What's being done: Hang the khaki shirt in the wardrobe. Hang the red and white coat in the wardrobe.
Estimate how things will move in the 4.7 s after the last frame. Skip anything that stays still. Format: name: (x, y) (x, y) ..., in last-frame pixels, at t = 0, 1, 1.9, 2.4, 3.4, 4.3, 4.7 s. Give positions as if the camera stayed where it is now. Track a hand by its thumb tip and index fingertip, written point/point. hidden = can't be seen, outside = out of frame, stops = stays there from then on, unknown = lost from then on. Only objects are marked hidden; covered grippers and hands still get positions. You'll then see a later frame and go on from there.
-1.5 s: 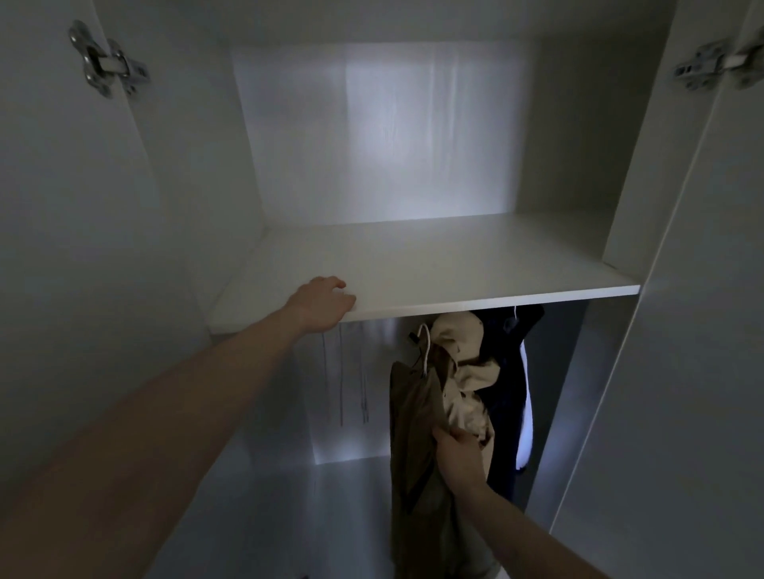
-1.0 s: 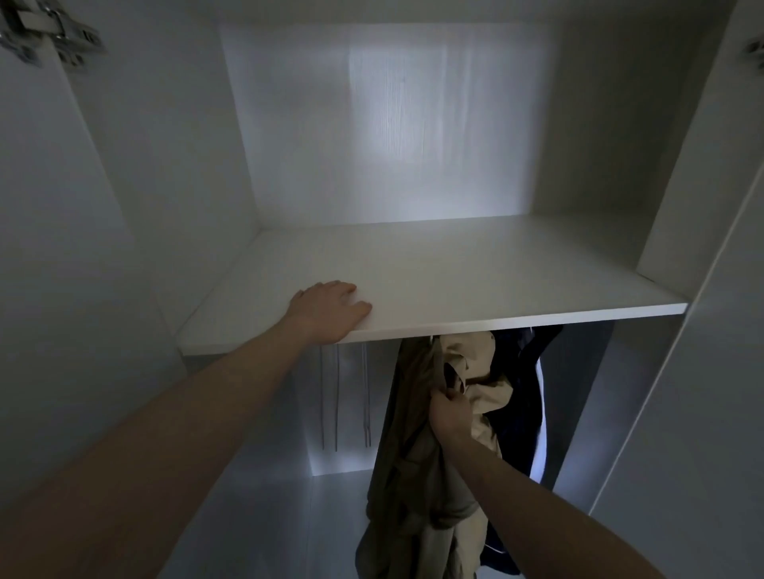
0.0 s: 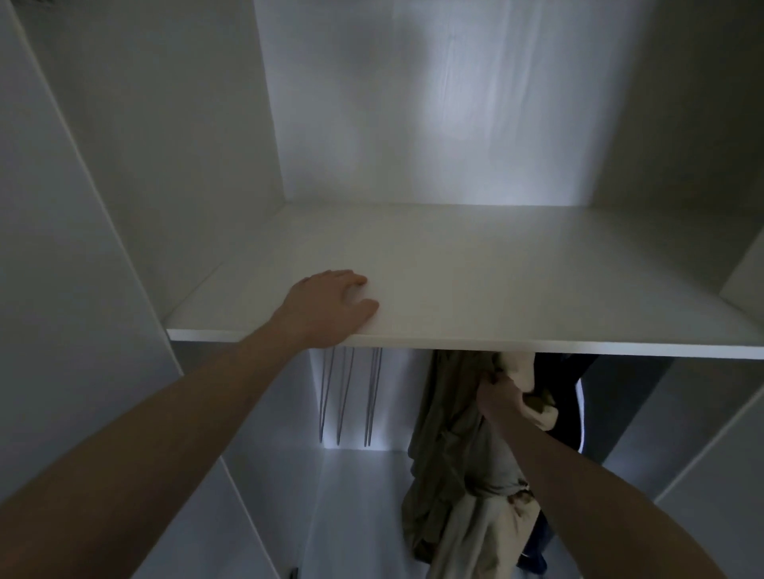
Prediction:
khaki shirt on a hanger: (454, 460) (385, 436) (385, 436) (385, 436) (385, 436) (385, 436) hidden
white wire hanger: (375, 396) (375, 396) (370, 395) (387, 394) (444, 406) outside hidden
left hand: (374, 302)/(362, 279) (372, 299)/(360, 276) (372, 297)/(359, 272) (372, 297)/(359, 273) (371, 300)/(358, 280) outside unknown
right hand: (487, 376)/(489, 378) (376, 408)/(382, 403) (367, 390)/(362, 396) (403, 390)/(388, 387) (445, 434)/(429, 445) unknown

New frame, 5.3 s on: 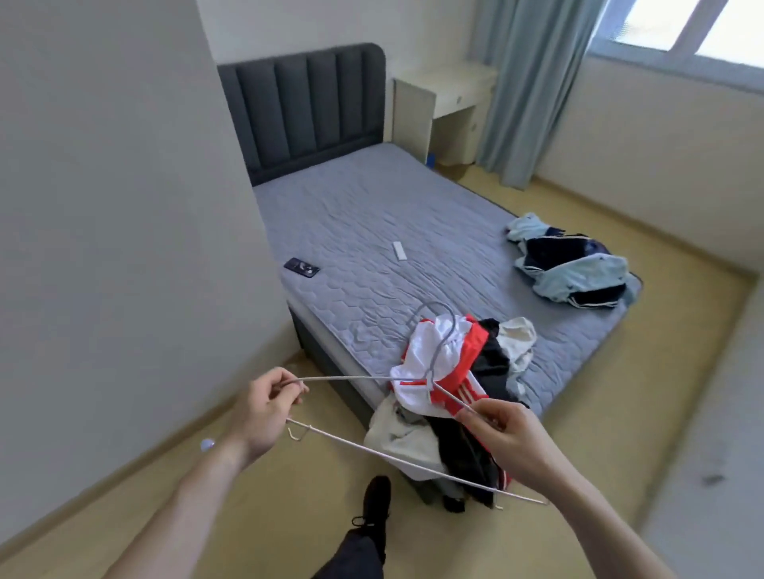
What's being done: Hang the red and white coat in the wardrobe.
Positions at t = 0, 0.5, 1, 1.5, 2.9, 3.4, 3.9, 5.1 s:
white wire hanger: (418, 412) (490, 312) (539, 322) (538, 329) (533, 215) (537, 186) (527, 198) (524, 277)
red and white coat: (442, 364) (442, 364) (442, 364) (452, 364) (496, 322) (479, 300) (468, 315) (358, 416)
left hand: (296, 388)/(304, 398) (393, 354)/(393, 345) (452, 364)/(452, 366) (462, 391)/(451, 384) (487, 253)/(497, 209) (484, 303)/(439, 336) (491, 359)/(475, 360) (325, 304)/(316, 307)
right hand: (461, 413)/(466, 434) (521, 343)/(518, 353) (549, 323)/(554, 339) (546, 334)/(558, 343) (525, 236)/(549, 230) (529, 211)/(557, 209) (514, 224)/(539, 226) (550, 241)/(539, 274)

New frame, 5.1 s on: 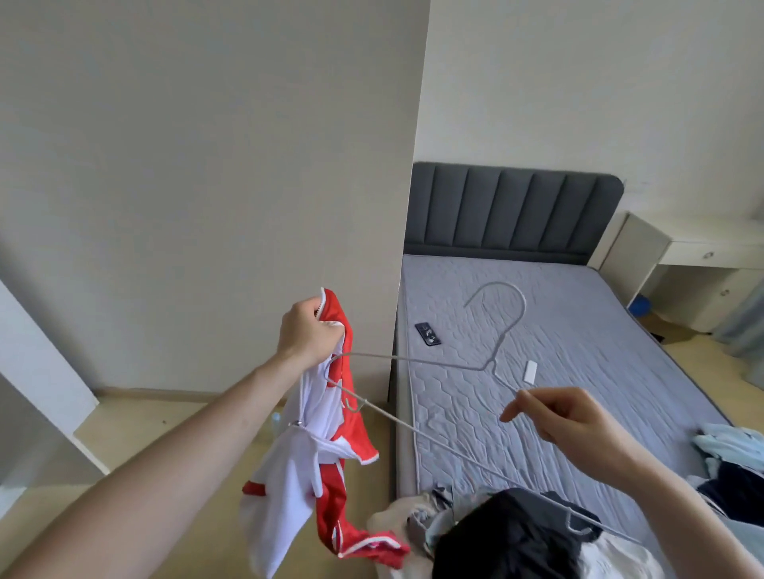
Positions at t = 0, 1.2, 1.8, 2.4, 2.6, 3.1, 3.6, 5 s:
white wire hanger: (477, 406) (454, 390) (483, 359) (494, 290) (499, 287) (418, 262) (428, 310) (570, 351)
red and white coat: (313, 442) (391, 414) (432, 370) (366, 379) (367, 374) (382, 365) (386, 386) (515, 432)
left hand: (327, 331)/(315, 326) (456, 330)/(453, 317) (440, 277)/(417, 280) (442, 242)/(423, 254) (444, 239)/(428, 246) (356, 236)/(340, 245) (361, 291)/(341, 307) (509, 360)/(522, 348)
right hand: (519, 387)/(503, 418) (480, 373)/(470, 406) (509, 348)/(500, 381) (471, 423)/(446, 465) (483, 391)/(447, 433) (518, 373)/(516, 383) (554, 266)/(539, 277) (613, 433)/(643, 414)

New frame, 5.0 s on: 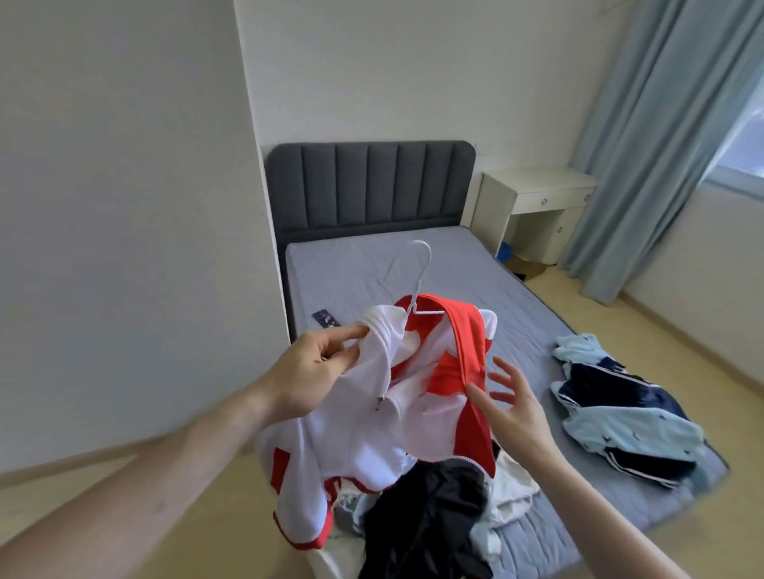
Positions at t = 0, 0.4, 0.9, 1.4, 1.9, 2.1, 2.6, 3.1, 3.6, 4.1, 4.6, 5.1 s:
white wire hanger: (412, 322) (499, 342) (420, 428) (353, 480) (354, 464) (354, 464) (354, 464) (354, 464) (354, 464) (352, 464) (349, 463) (405, 395)
red and white coat: (382, 412) (503, 418) (457, 478) (419, 523) (420, 511) (419, 509) (422, 516) (416, 515) (413, 511) (410, 514) (413, 507) (422, 441)
left hand: (360, 346)/(373, 329) (471, 392)/(480, 378) unknown
right hand: (466, 385)/(489, 359) (550, 383)/(550, 384) (459, 442)/(465, 442) (427, 486)/(419, 479) (398, 528)/(409, 501) (401, 483)/(403, 480) (399, 544)/(404, 528) (390, 542)/(399, 534) (377, 523)/(389, 516) (398, 543)/(405, 543) (398, 529)/(400, 516) (435, 424)/(438, 393)

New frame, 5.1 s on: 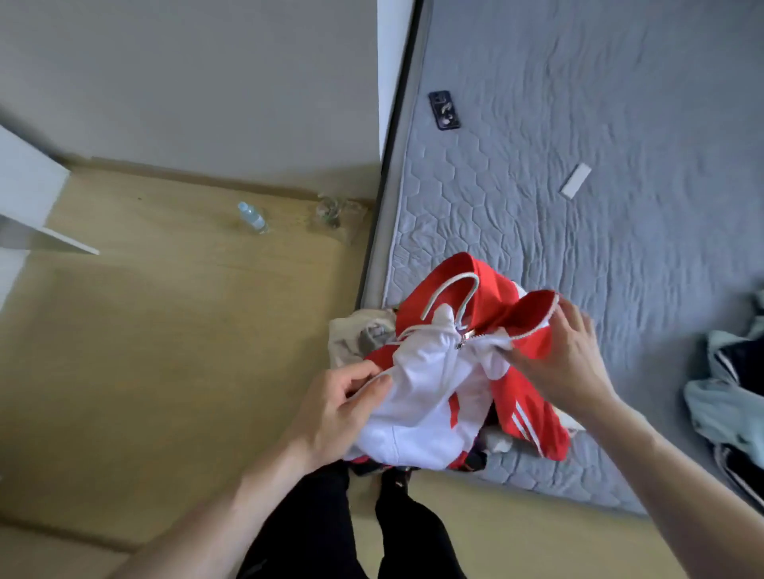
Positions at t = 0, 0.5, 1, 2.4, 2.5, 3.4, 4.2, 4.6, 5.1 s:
white wire hanger: (457, 316) hidden hidden hidden hidden outside hidden hidden hidden
red and white coat: (460, 370) (276, 316) outside outside outside outside outside outside outside
left hand: (392, 376)/(366, 404) outside outside unknown
right hand: (499, 349)/(532, 305) (309, 256)/(376, 306) outside outside unknown

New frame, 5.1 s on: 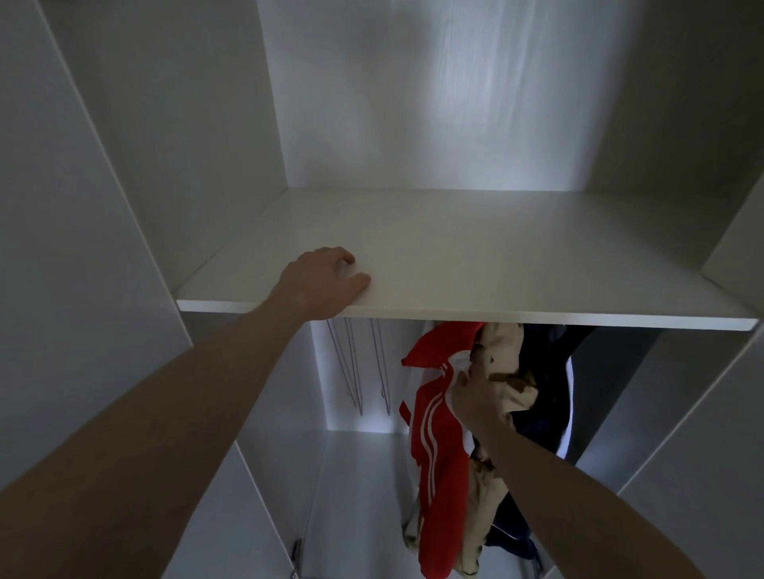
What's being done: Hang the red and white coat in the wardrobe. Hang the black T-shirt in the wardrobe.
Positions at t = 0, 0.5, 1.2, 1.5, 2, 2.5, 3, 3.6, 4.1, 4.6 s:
red and white coat: (442, 436) (411, 430) (411, 430) (411, 430) (411, 430) (411, 430) (411, 430) hidden hidden hidden
white wire hanger: (381, 368) (381, 368) (380, 364) (383, 367) (389, 389) (431, 506) outside hidden hidden hidden
left hand: (366, 273)/(352, 259) (368, 275)/(352, 259) (367, 272)/(352, 255) (367, 273)/(352, 256) (368, 276)/(355, 263) (387, 302)/(387, 288) outside unknown
right hand: (462, 371)/(468, 367) (447, 386)/(461, 368) (385, 393)/(390, 381) (388, 372)/(384, 372) (402, 408)/(398, 421) outside unknown

